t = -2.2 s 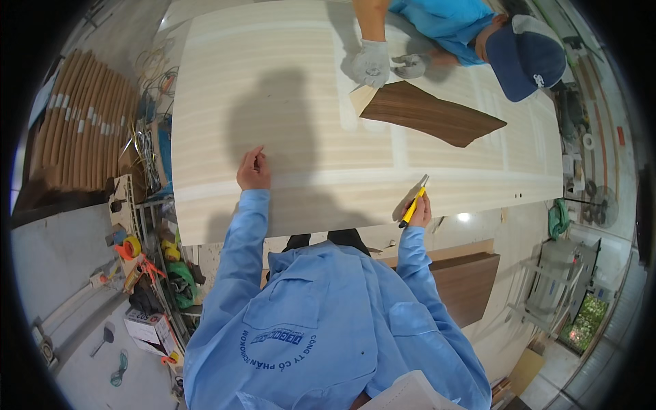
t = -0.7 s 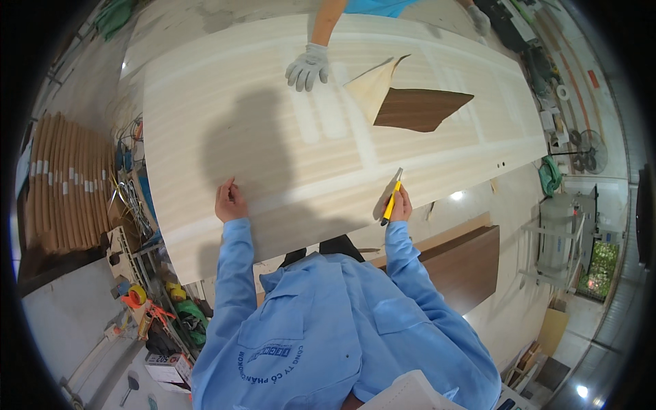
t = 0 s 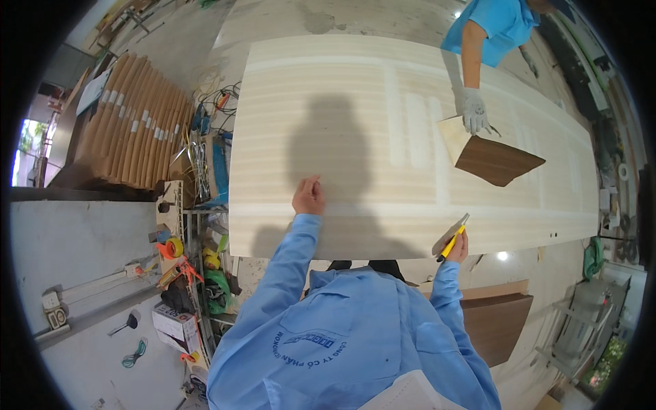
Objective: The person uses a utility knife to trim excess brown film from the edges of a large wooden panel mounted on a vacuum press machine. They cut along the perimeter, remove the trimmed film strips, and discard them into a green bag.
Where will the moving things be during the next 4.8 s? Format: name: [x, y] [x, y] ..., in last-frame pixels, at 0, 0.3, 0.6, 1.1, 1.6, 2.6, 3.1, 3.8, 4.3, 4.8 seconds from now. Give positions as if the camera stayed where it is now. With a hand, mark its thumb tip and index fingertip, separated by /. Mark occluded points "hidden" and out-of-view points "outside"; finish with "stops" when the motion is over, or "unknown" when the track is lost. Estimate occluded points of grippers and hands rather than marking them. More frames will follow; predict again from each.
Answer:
yellow utility knife: [453, 239] [453, 240] [452, 239] [454, 239] [454, 239] [454, 239] [453, 239] [453, 239] [489, 269] [482, 294]
left hand: [318, 185]/[320, 177] [355, 174]/[361, 156] [296, 110]/[281, 93] [354, 140]/[352, 120] [352, 139]/[351, 119] unknown
right hand: [460, 234]/[461, 226] [461, 234]/[461, 226] [457, 235]/[458, 227] [452, 238]/[457, 230] [450, 237]/[456, 229] [451, 236]/[455, 228] [451, 237]/[455, 229] [451, 237]/[455, 229] [491, 266]/[489, 255] [482, 288]/[481, 284]

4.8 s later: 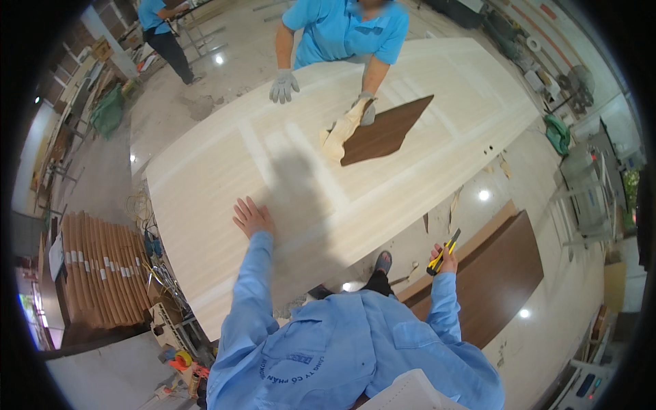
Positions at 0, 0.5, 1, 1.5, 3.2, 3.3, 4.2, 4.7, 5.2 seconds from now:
yellow utility knife: [443, 254] [412, 193] [356, 201] [355, 216] stops
brown film scrap with beige backing: [376, 133] [376, 133] [376, 133] [376, 133] [400, 125] [399, 124] [364, 126] [366, 135] [374, 134]
left hand: [265, 207]/[247, 196] [284, 214]/[265, 205] [286, 215]/[267, 206] [283, 210]/[268, 203] [310, 176]/[296, 171] [310, 177]/[296, 172] [367, 140]/[362, 133] [349, 174]/[334, 174] [346, 177]/[331, 177]
right hand: [446, 247]/[444, 244] [408, 196]/[398, 191] [357, 210]/[350, 201] [363, 182]/[360, 174] [426, 116]/[425, 126] [428, 114]/[428, 124] [370, 146]/[353, 121] [357, 146]/[362, 151] [380, 145]/[384, 148]

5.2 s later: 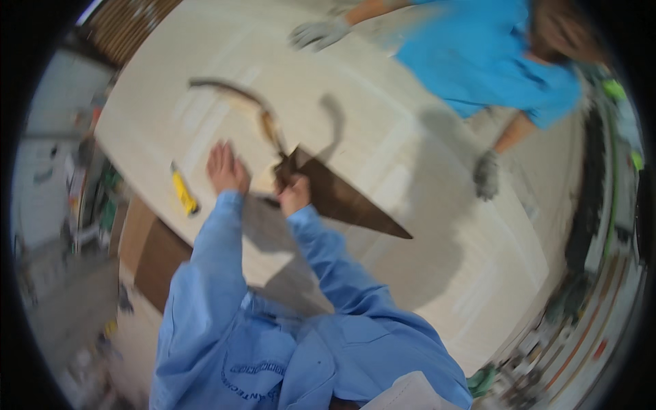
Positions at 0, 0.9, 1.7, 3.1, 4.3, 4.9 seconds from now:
brown film scrap with beige backing: [297, 169] [358, 234] [298, 177] [401, 272] outside [265, 244]
left hand: [237, 160]/[227, 143] [252, 165]/[245, 146] [289, 200]/[292, 177] [257, 170]/[243, 152] [277, 174]/[266, 156] [278, 261]/[287, 249]
right hand: [281, 182]/[276, 189] [383, 245]/[370, 253] [295, 192]/[311, 165] [407, 269]/[398, 283] outside [301, 302]/[307, 283]

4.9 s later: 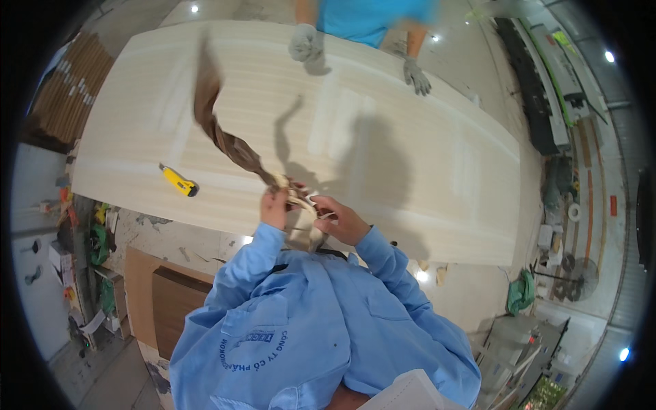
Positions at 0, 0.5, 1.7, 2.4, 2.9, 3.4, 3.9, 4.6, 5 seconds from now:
yellow utility knife: [179, 181] [179, 181] [179, 181] [179, 181] [177, 178] [180, 171] [164, 187] [215, 301] [160, 212]
brown film scrap with beige backing: [269, 178] [193, 247] [238, 199] [337, 191] [436, 312] [390, 266] hidden hidden hidden
left hand: [285, 189]/[289, 179] [187, 246]/[185, 235] [198, 179]/[217, 171] [284, 192]/[269, 169] [196, 182]/[168, 186] [191, 182]/[171, 181] [174, 196]/[167, 198] [213, 296]/[218, 296] [164, 222]/[174, 216]
right hand: [321, 215]/[319, 200] [290, 118]/[297, 97] [249, 230]/[243, 208] [332, 212]/[339, 206] [421, 305]/[422, 311] [378, 269]/[379, 271] [373, 263]/[379, 258] [359, 266]/[362, 257] [335, 261]/[334, 256]

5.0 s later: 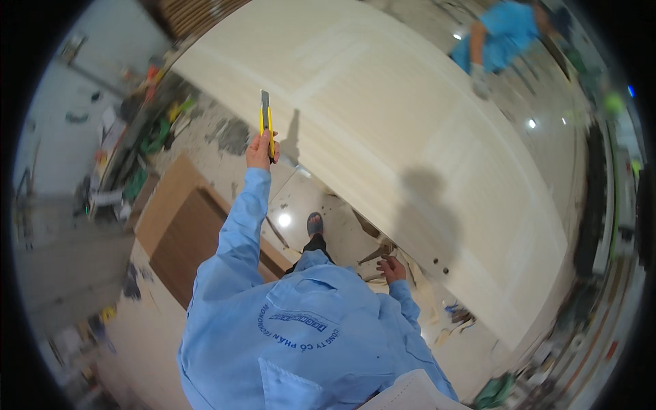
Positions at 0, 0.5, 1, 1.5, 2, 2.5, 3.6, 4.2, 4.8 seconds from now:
yellow utility knife: [266, 125] [464, 328] [467, 381] outside [391, 390] outside outside outside outside
left hand: [264, 135]/[275, 138] [449, 313]/[439, 316] [462, 352]/[452, 352] [492, 356]/[488, 355] [470, 372]/[468, 369] [439, 406]/[439, 403] outside outside outside
right hand: [383, 264]/[383, 260] [423, 339]/[422, 331] [459, 375]/[459, 367] [439, 409]/[439, 403] [392, 383]/[390, 377] outside outside outside outside

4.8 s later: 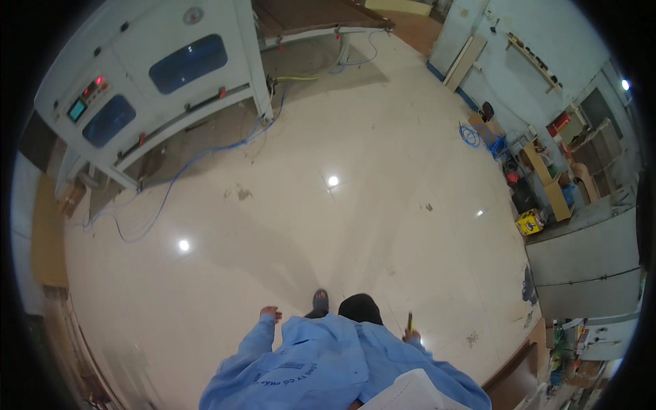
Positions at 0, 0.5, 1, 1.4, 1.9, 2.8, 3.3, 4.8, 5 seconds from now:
yellow utility knife: [409, 327] [409, 216] [391, 94] [381, 57] [329, 14] [276, 18] [271, 19] [292, 25] [292, 26]
brown wood-grain film edge strip: [323, 29] [323, 29] [323, 29] [323, 29] [323, 29] [323, 29] [297, 35] [304, 33] [301, 31]
red-handled toggle clamp: [281, 45] [281, 45] [281, 45] [275, 49] [278, 63] hidden hidden hidden hidden
left hand: [275, 306]/[277, 308] [285, 179]/[288, 182] [300, 137]/[304, 142] [276, 49]/[272, 54] [263, 53]/[260, 63] [265, 40]/[259, 42] [263, 32]/[260, 34] [277, 29]/[279, 31] [275, 24]/[273, 24]
right hand: [405, 328]/[407, 332] [407, 212]/[408, 216] [391, 91]/[391, 96] [381, 56]/[382, 59] [333, 14]/[331, 16] [281, 17]/[277, 17] [274, 18]/[270, 18] [295, 23]/[290, 25] [295, 24]/[290, 26]

